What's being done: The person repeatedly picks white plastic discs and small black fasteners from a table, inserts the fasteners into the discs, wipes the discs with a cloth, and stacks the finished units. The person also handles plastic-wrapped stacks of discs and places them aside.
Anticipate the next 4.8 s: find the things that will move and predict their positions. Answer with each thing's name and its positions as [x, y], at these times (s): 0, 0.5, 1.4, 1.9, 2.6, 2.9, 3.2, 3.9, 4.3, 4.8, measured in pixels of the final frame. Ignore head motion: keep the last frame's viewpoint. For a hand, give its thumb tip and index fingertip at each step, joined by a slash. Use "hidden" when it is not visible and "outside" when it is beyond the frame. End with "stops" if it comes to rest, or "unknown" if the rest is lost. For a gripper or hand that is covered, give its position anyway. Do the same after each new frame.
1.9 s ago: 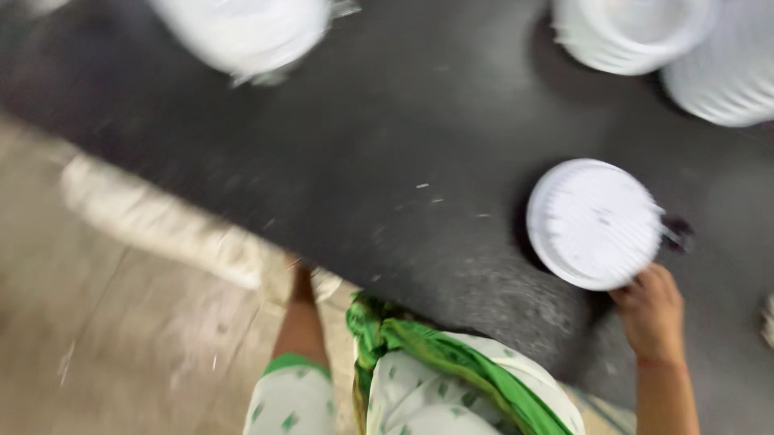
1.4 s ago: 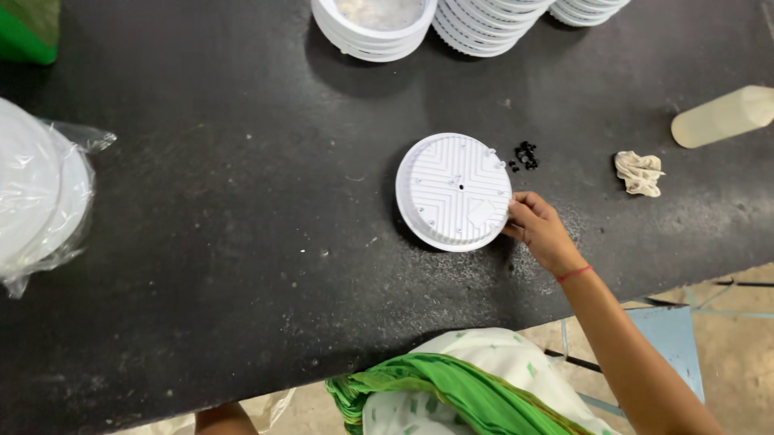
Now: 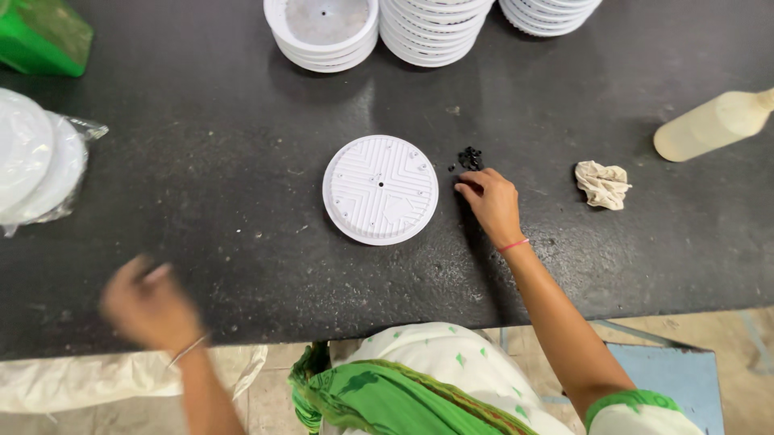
white ribbed plastic disc: [381, 186] [381, 186] [397, 201] [404, 199] [415, 201] [407, 201] [425, 208] [447, 160] [334, 209] [324, 203]
small black fastener: [457, 181] [437, 167] [406, 197] [407, 197] [417, 200] [409, 201] [426, 205] [430, 181] [333, 211] [323, 205]
left hand: [159, 265]/[142, 267] [332, 185]/[329, 176] [360, 220]/[355, 205] [352, 217]/[337, 202] [349, 211]/[332, 194] [341, 196]/[332, 182] [372, 213]/[364, 204] [298, 213]/[343, 207] [220, 222]/[293, 203] [249, 214]/[277, 200]
right hand: [460, 185]/[465, 177] [440, 174]/[442, 164] [410, 202]/[405, 192] [419, 182]/[422, 149] [419, 205]/[400, 141] [412, 198]/[400, 132] [487, 201]/[469, 203] [507, 204]/[501, 188] [398, 248]/[367, 251] [419, 224]/[413, 196]

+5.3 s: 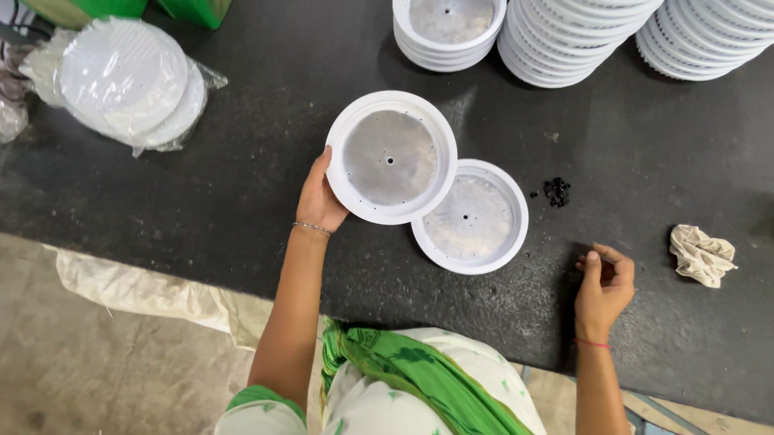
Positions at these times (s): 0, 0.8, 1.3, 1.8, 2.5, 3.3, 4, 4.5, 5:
white ribbed plastic disc: [391, 158] outside [449, 16] stops
white ribbed plastic disc: [468, 217] [468, 217] [468, 217] [468, 217] [471, 204] [424, 214] stops
small black fastener: [389, 160] [447, 1] [446, 4] hidden hidden hidden hidden hidden hidden
small black fastener: hidden hidden hidden hidden hidden [535, 205] [430, 210] stops
left hand: [325, 149]/[349, 141] outside [406, 15]/outside [374, 196]/[400, 179] [414, 236]/[415, 217] [370, 204]/[373, 198] [378, 205]/[379, 195] [381, 206]/[381, 194] [393, 211]/[387, 187]
right hand: [593, 255]/[596, 250] [585, 256]/[587, 251] [582, 256]/[582, 251] [578, 254]/[578, 249] [572, 237]/[572, 228] [540, 208]/[546, 199] [439, 216]/[433, 205] [434, 216]/[430, 203] [439, 211]/[429, 146]

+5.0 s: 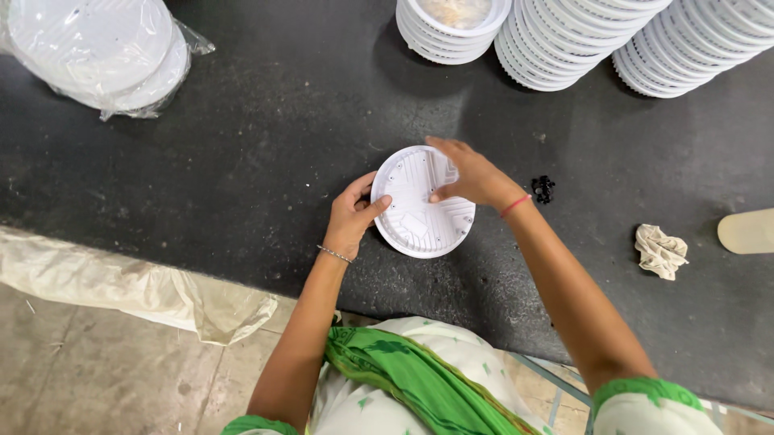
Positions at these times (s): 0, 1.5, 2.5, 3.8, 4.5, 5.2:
white ribbed plastic disc: [423, 201] outside stops
white ribbed plastic disc: [87, 39] [87, 39] [87, 13] [415, 208] [427, 197] [459, 217]
white ribbed plastic disc: hidden hidden hidden [435, 210] [450, 201] [462, 221]
clear plastic bag: [85, 41] [85, 41] [78, 22] [419, 208] [441, 194] [468, 214]
small black fastener: [431, 199] outside stops
left hand: [390, 199]/[382, 176] [459, 25]/[469, 20] outside [424, 210]/[424, 179] [340, 143]/[340, 139] [499, 173]/[494, 169]
right hand: [434, 202]/[427, 137] [470, 221]/[481, 200] [477, 218]/[485, 198] [445, 208]/[444, 178] [496, 184]/[487, 179] [537, 209]/[542, 199]

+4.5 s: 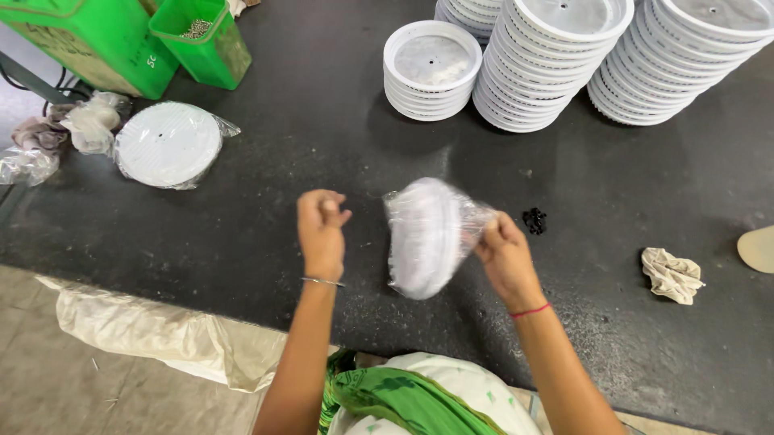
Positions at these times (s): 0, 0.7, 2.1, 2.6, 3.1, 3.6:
white ribbed plastic disc: [421, 237] [448, 252] [452, 260] [438, 267] [470, 228] [467, 209]
white ribbed plastic disc: [445, 239] [463, 259] [453, 266] [442, 271] [465, 234] [446, 228]
clear plastic bag: [435, 233] [459, 250] [463, 262] [442, 265] [373, 270] hidden
left hand: [337, 195]/[337, 192] [478, 208]/[472, 205] [416, 197]/[405, 203] [396, 213]/[395, 214] [349, 304]/[341, 256] [208, 380]/[213, 377]
right hand: [484, 220]/[476, 216] [520, 239]/[524, 229] [502, 272]/[501, 266] [490, 280]/[493, 281] [517, 259]/[519, 262] [514, 241]/[515, 239]

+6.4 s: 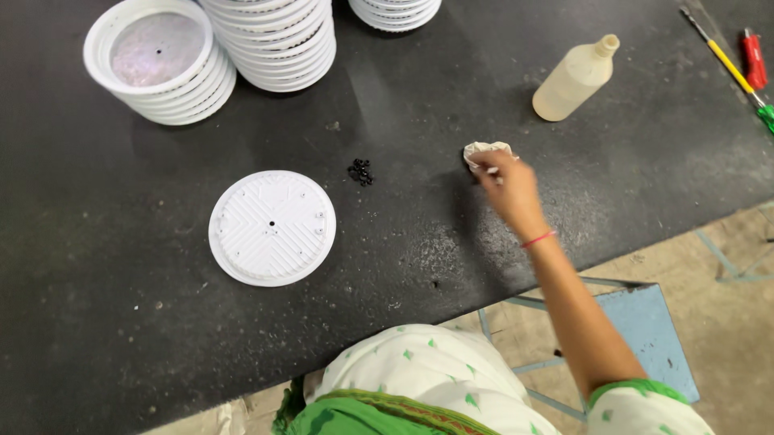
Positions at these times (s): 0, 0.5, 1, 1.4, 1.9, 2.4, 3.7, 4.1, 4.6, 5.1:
white ribbed plastic disc: [272, 226] [272, 226] [272, 226] [272, 226] [272, 226] [272, 226] [272, 226] [272, 226] [302, 242] [311, 238]
crumpled off-white cloth: [489, 158] [480, 128] [426, 177] [436, 183] stops
small black fastener: hidden hidden hidden [361, 179] [363, 198] [366, 203] [293, 242] [295, 241] [313, 233] [323, 234]
right hand: [477, 174]/[472, 159] [484, 137]/[476, 127] [421, 180]/[416, 161] [366, 190]/[363, 182] [367, 202]/[364, 195] [369, 206]/[370, 197] [298, 245]/[292, 239] [303, 237]/[293, 225] [315, 238]/[282, 179] [324, 238]/[288, 185]

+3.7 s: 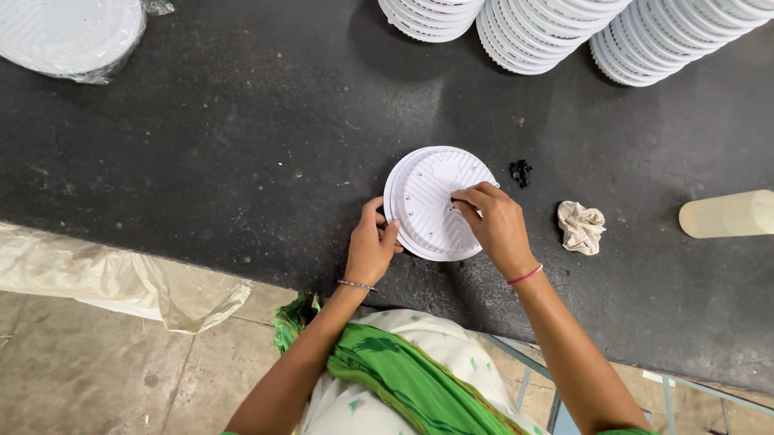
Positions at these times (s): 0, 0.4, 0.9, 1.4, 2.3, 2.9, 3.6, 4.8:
white ribbed plastic disc: [449, 203] [449, 203] [449, 202] [448, 202] [524, 185] [410, 176] [381, 130] outside
small black fastener: [453, 199] [454, 199] [454, 200] [453, 205] [499, 191] [406, 176] [379, 133] outside
left hand: [398, 222]/[387, 202] [393, 219]/[380, 197] [387, 212]/[369, 184] [384, 200]/[377, 181] [403, 182]/[425, 187] [344, 178]/[359, 169] [315, 145]/[328, 131] outside
right hand: [458, 205]/[455, 196] [465, 201]/[461, 186] [457, 206]/[457, 138] [452, 209]/[451, 146] [552, 236]/[547, 222] [458, 239]/[453, 213] [521, 232]/[525, 222] [516, 234]/[516, 227]

